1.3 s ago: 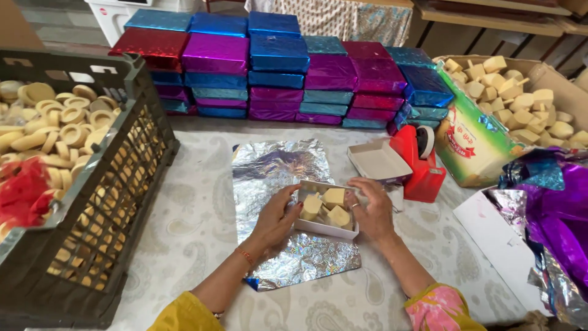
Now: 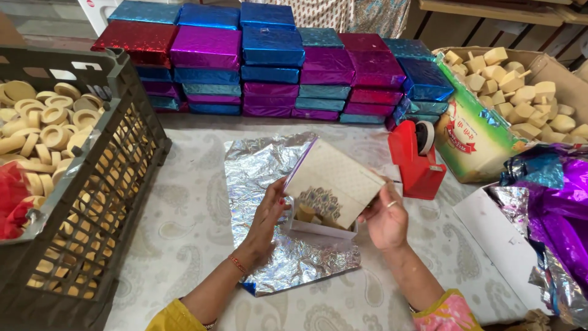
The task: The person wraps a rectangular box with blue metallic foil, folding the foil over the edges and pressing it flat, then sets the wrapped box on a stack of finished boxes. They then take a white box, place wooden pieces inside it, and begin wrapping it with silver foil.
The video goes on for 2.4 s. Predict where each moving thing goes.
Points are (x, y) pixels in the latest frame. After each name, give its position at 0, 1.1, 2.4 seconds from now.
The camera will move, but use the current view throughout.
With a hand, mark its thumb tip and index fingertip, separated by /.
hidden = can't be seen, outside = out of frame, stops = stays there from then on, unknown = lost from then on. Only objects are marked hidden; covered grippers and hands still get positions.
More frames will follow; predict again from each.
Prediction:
white box base with wooden pieces: (322, 223) (326, 212) (330, 228)
white patterned box lid: (333, 184) (295, 178) (330, 200)
left hand: (285, 203)/(287, 180) (260, 183)/(270, 186) (307, 214)/(293, 179)
right hand: (387, 186)/(372, 175) (347, 192)/(348, 191) (357, 187)/(363, 190)

